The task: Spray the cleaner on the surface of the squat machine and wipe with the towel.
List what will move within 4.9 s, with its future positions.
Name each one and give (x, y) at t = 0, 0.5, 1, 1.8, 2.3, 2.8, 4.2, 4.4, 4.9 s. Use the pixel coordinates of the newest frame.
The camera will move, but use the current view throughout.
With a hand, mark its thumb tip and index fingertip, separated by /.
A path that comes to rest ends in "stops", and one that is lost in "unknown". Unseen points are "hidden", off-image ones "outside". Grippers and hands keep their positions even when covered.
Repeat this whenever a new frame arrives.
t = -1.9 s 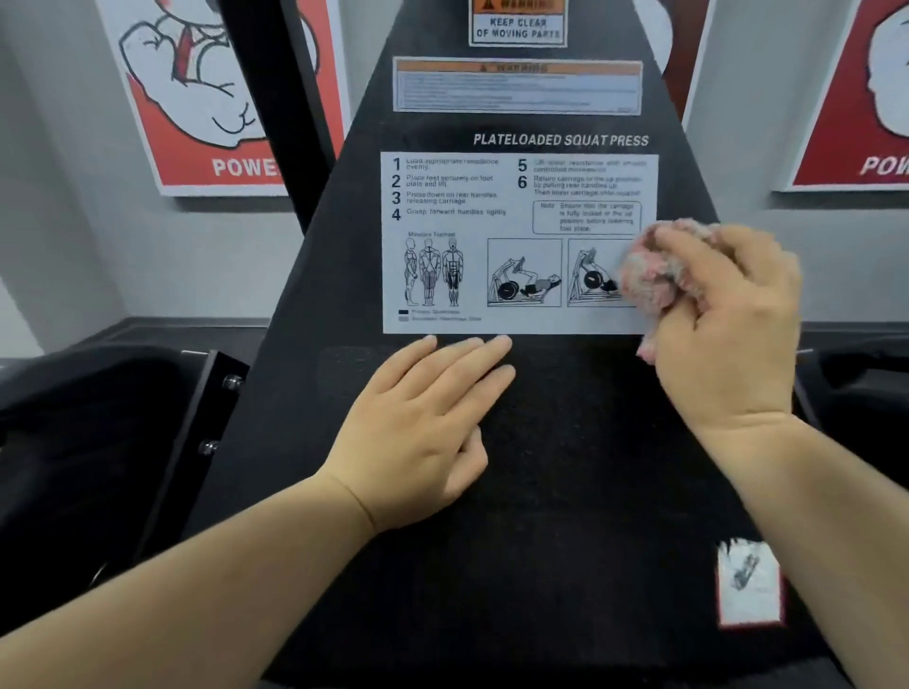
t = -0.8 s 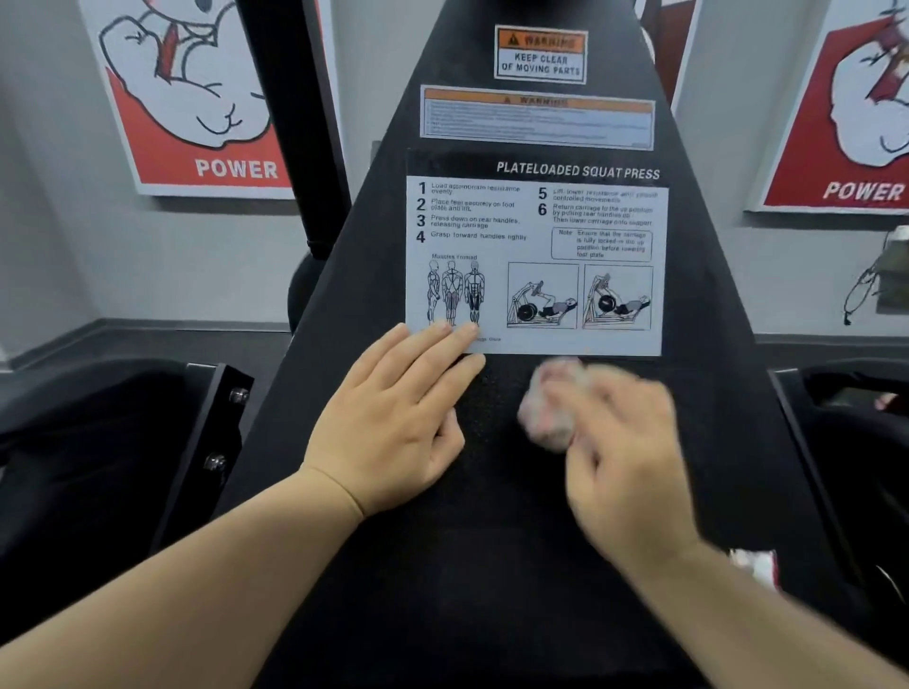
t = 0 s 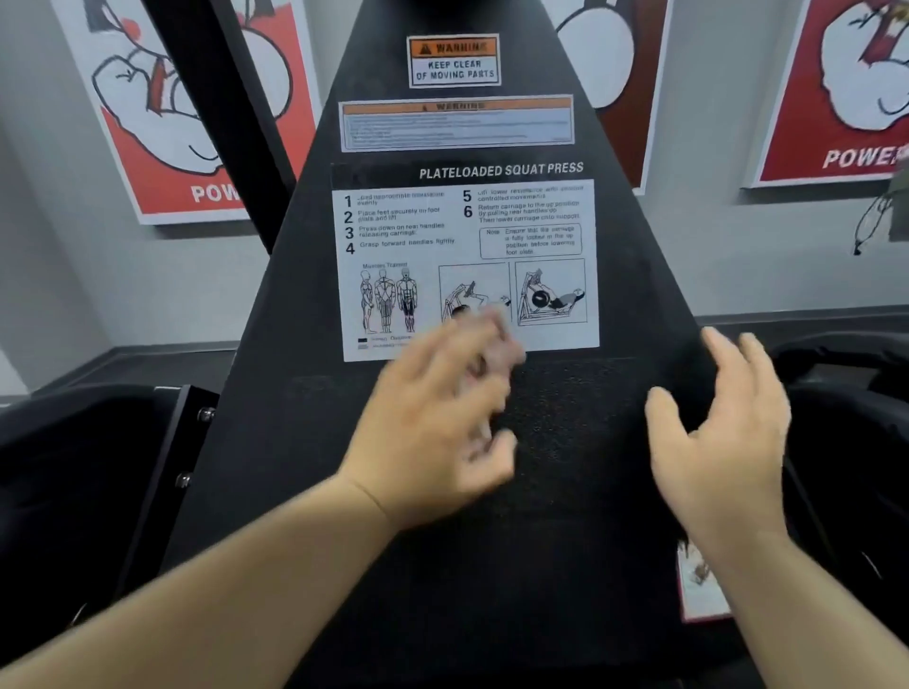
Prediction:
pink and white towel: (490, 362) (586, 397) (630, 369) (524, 482) (630, 520) (732, 508) (172, 549) (130, 633) (172, 682)
left hand: (492, 418)/(488, 391) (571, 424)/(595, 399) (615, 408)/(635, 390) (456, 471)/(519, 456) (582, 542)/(640, 522) (743, 546)/(771, 529) (150, 617)/(193, 554) (143, 636)/(140, 585) (163, 685)/outside
right hand: (659, 395)/(700, 338) (689, 384)/(689, 381) (708, 396)/(703, 371) (700, 440)/(736, 386) (781, 501)/(767, 439) (873, 606)/(815, 547) (412, 545)/(422, 454) (416, 544)/(423, 452) (480, 564)/(476, 478)

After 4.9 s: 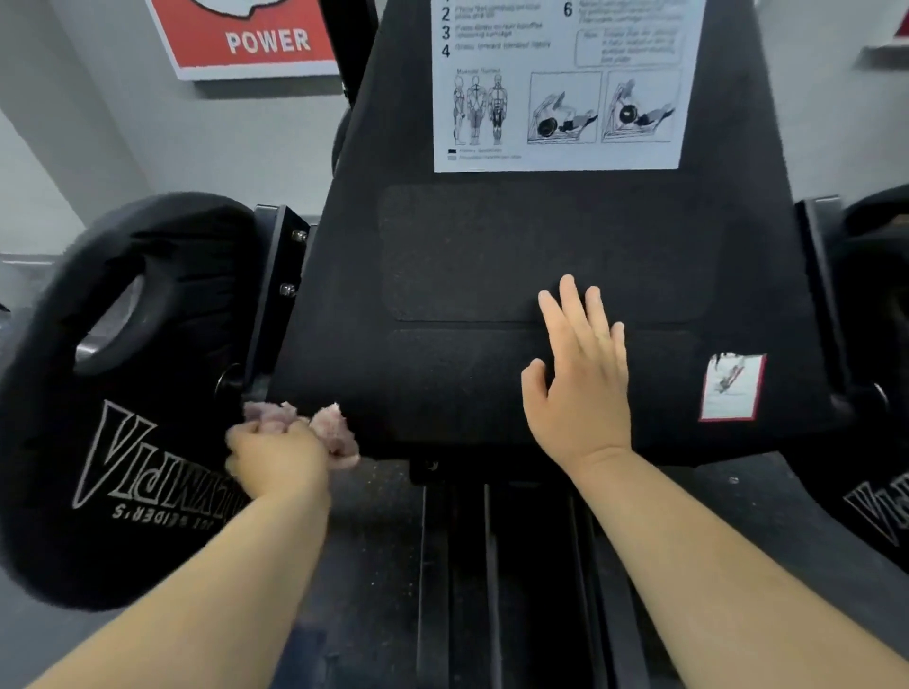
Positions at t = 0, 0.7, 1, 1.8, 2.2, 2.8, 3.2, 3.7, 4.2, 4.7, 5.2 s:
pink and white towel: (298, 430) (731, 504) (779, 467) (684, 589) (682, 570) (757, 601) outside hidden hidden hidden hidden
small clear spray bottle: (708, 657) (708, 657) (708, 657) (708, 657) (706, 660) (771, 594) outside hidden hidden hidden hidden
left hand: (293, 429)/(265, 432) (718, 472)/(731, 451) (665, 437)/(696, 429) (672, 574)/(704, 581) (687, 598)/(694, 548) (743, 596)/(731, 581) outside unknown
right hand: (542, 360)/(545, 292) (733, 468)/(710, 452) (792, 461)/(824, 450) (773, 652)/(777, 641) (696, 686)/(709, 648) (739, 602)/(746, 596) outside unknown

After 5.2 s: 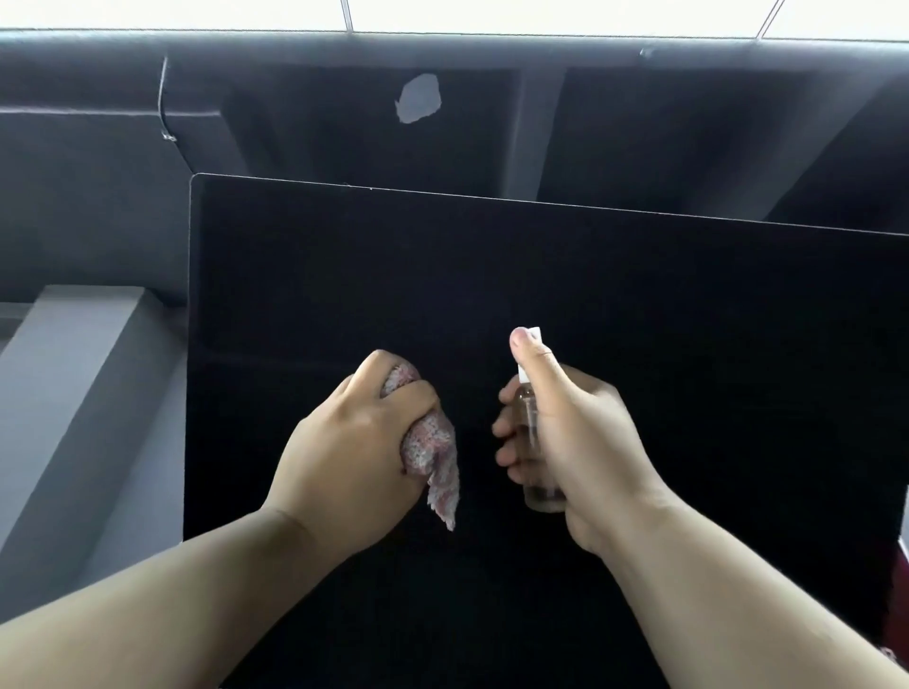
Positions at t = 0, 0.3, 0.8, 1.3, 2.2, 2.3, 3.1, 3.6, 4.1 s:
pink and white towel: (428, 443) (369, 438) (304, 461) (251, 539) (435, 591) (476, 589) (607, 620) (644, 643) outside
small clear spray bottle: (537, 423) (466, 420) (370, 429) (361, 540) (629, 663) (666, 657) (791, 573) (844, 641) outside
left hand: (417, 462)/(434, 435) (361, 450)/(377, 431) (296, 471)/(320, 455) (229, 524)/(257, 533) (425, 593)/(438, 602) (460, 593)/(487, 602) (591, 614)/(619, 620) (633, 647)/(666, 650) outside
right hand: (521, 321)/(502, 400) (436, 295)/(434, 392) (324, 319)/(335, 403) (304, 437)/(325, 520) (549, 535)/(580, 627) (589, 525)/(620, 624) (732, 453)/(748, 531) (797, 527)/(800, 605) (697, 615)/outside

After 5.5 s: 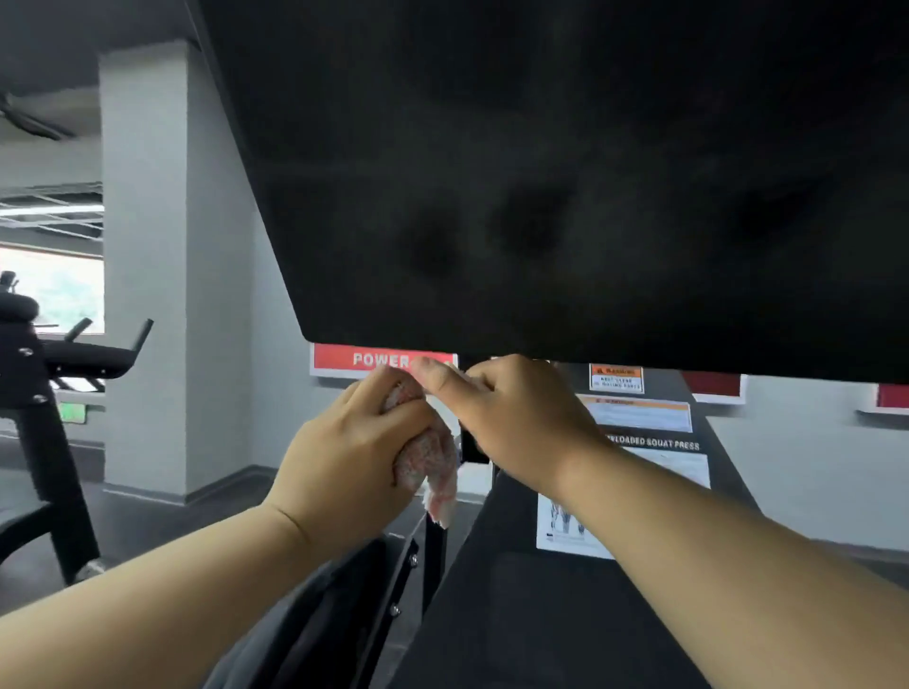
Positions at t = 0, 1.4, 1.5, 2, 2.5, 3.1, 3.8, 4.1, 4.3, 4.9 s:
pink and white towel: (426, 455) outside outside outside outside (662, 638) (666, 536) (646, 592) (656, 586) (627, 643)
left hand: (420, 438)/(440, 431) outside outside outside outside (607, 551)/(665, 571) (562, 510)/(588, 471) (603, 516)/(623, 615) (583, 610)/(579, 588) (553, 507)/(553, 491)
right hand: (411, 357)/(466, 445) outside outside outside outside (675, 592)/(636, 589) (683, 493)/(652, 459) (665, 511)/(649, 440) (685, 531)/(674, 428) (687, 547)/(666, 533)

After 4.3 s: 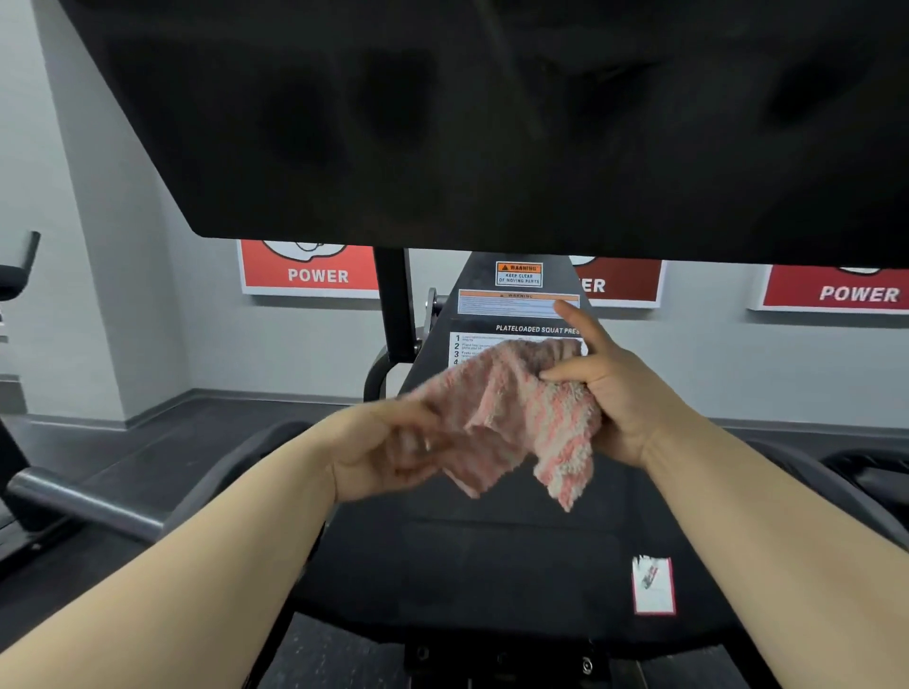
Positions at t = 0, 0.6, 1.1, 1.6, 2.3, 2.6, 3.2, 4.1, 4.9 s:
pink and white towel: (507, 416) (488, 461) (481, 498) (525, 253) outside hidden outside hidden hidden
left hand: (450, 438)/(450, 424) (436, 369)/(436, 356) (460, 471)/(452, 466) (465, 262)/(489, 285) outside outside outside outside outside
right hand: (532, 375)/(534, 296) (534, 388)/(530, 384) (539, 478)/(504, 421) (524, 191)/(459, 227) outside unknown

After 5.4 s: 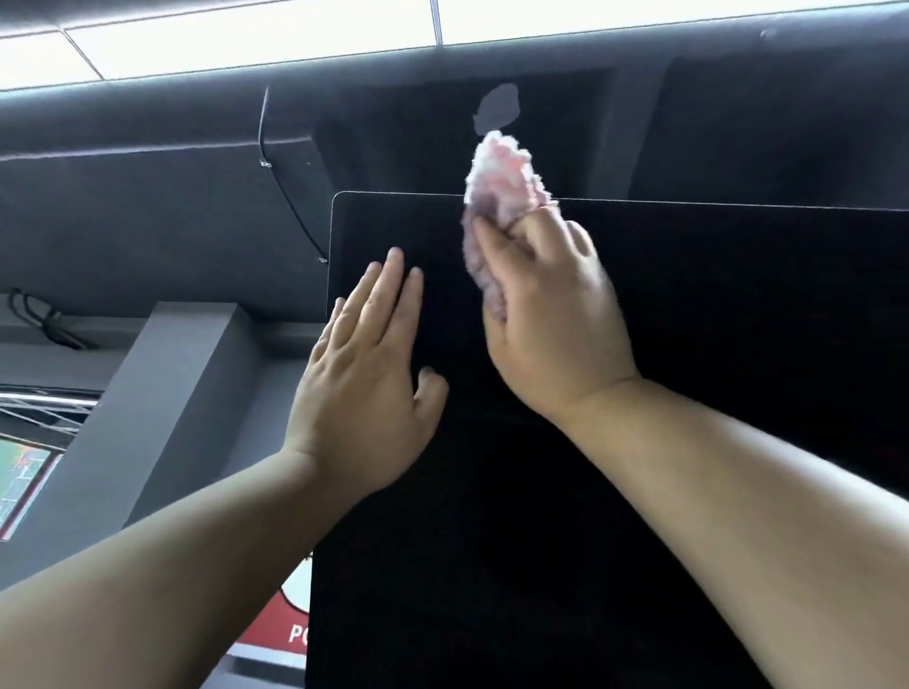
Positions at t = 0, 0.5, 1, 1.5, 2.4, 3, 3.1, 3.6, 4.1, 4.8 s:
pink and white towel: (500, 206) (620, 246) (700, 275) (826, 376) (794, 301) outside outside outside outside outside
left hand: (427, 369)/(409, 266) (462, 384)/(435, 281) (671, 385)/(671, 237) (800, 422)/(754, 366) (771, 316)/(752, 296) (862, 375)/(888, 372) (898, 412)/outside outside outside outside
right hand: (502, 263)/(489, 214) (623, 293)/(593, 233) (667, 335)/(709, 245) (871, 268)/(868, 196) (908, 331)/(908, 239) outside outside outside outside outside

